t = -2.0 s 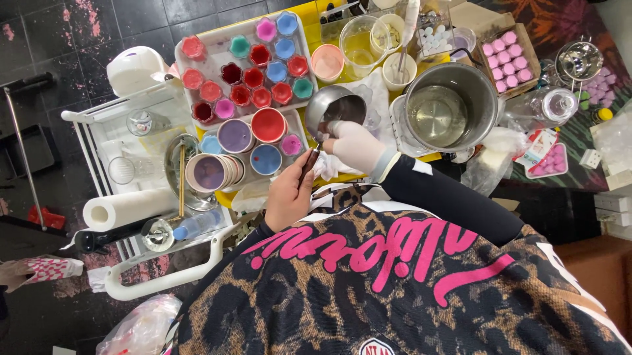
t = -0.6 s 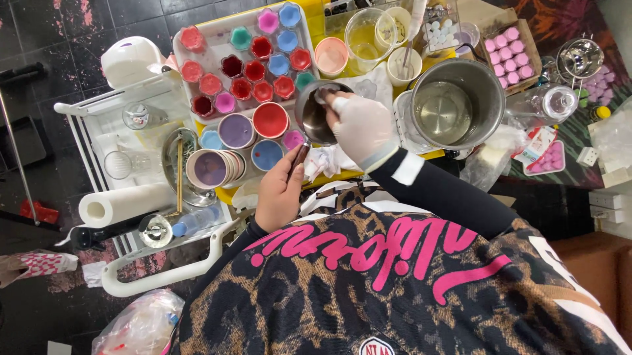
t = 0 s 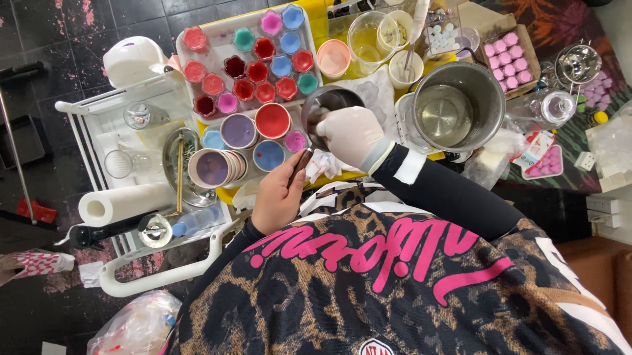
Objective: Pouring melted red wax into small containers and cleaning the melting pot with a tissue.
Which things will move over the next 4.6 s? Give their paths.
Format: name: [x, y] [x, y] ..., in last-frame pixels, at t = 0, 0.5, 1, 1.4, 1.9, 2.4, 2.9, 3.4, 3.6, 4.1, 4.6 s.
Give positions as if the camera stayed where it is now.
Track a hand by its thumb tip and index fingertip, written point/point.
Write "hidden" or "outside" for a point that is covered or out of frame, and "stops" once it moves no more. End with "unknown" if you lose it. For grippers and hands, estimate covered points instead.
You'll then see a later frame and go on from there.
small steel saucepan with wooden handle: [332, 114] [330, 110] [336, 105] [332, 100] [332, 99] [336, 101] [338, 108] [337, 102] stops
red-stained white tissue: [318, 116] [325, 93] [339, 111] [333, 110] [325, 110] [320, 118] [321, 112] [322, 107] [317, 118] [324, 118] [331, 119]
right hand: [326, 135]/[318, 132] [339, 125]/[326, 112] [343, 125]/[341, 121] [332, 109]/[330, 94] [344, 117]/[342, 103] [328, 129]/[327, 123] [342, 117]/[347, 109] [337, 130]/[315, 116] [342, 134]/[313, 127] [344, 128]/[338, 111] [336, 143]/[334, 137]

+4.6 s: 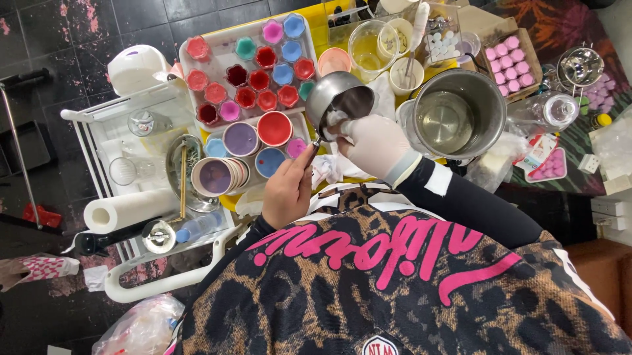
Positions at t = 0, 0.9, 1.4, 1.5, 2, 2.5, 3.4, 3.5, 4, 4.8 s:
small steel saucepan with wooden handle: [339, 104] [345, 107] [348, 108] [345, 104] [335, 98] [332, 96] [331, 98] [322, 94] [325, 89] [302, 84]
red-stained white tissue: [335, 119] [341, 124] [349, 131] [358, 134] [364, 113] [336, 129] [367, 109] [383, 103] [367, 108] [359, 132]
left hand: [310, 169]/[309, 145] [312, 174]/[314, 150] [315, 173]/[317, 149] [313, 171]/[315, 145] [307, 164]/[306, 139] [305, 164]/[304, 139] [304, 162]/[302, 138] [298, 158]/[294, 136] [298, 158]/[295, 136] [279, 152]/[279, 129]
right hand: [339, 143]/[338, 137] [339, 128]/[340, 125] [369, 146]/[351, 142] [373, 151]/[355, 144] [372, 121]/[372, 116] [346, 139]/[348, 131] [365, 132]/[366, 116] [382, 123]/[389, 110] [371, 119]/[374, 110] [371, 136]/[370, 131]

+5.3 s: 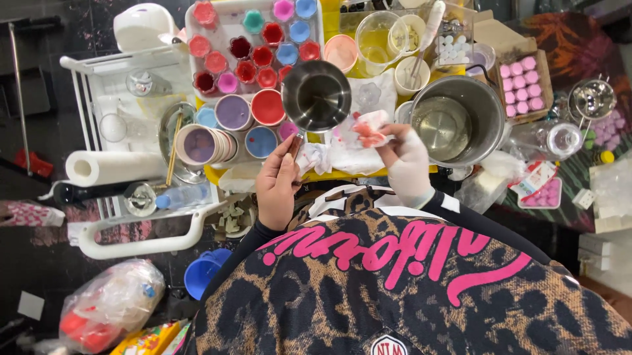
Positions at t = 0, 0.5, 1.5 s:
small steel saucepan with wooden handle: [316, 96] [330, 131] [393, 119]
red-stained white tissue: [370, 129] [424, 123] [492, 128]
left hand: [288, 156]/[294, 137] [290, 184]/[297, 171] [337, 121]/[337, 123]
right hand: [374, 144]/[377, 135] [434, 139]/[446, 129] [501, 148]/[514, 139]

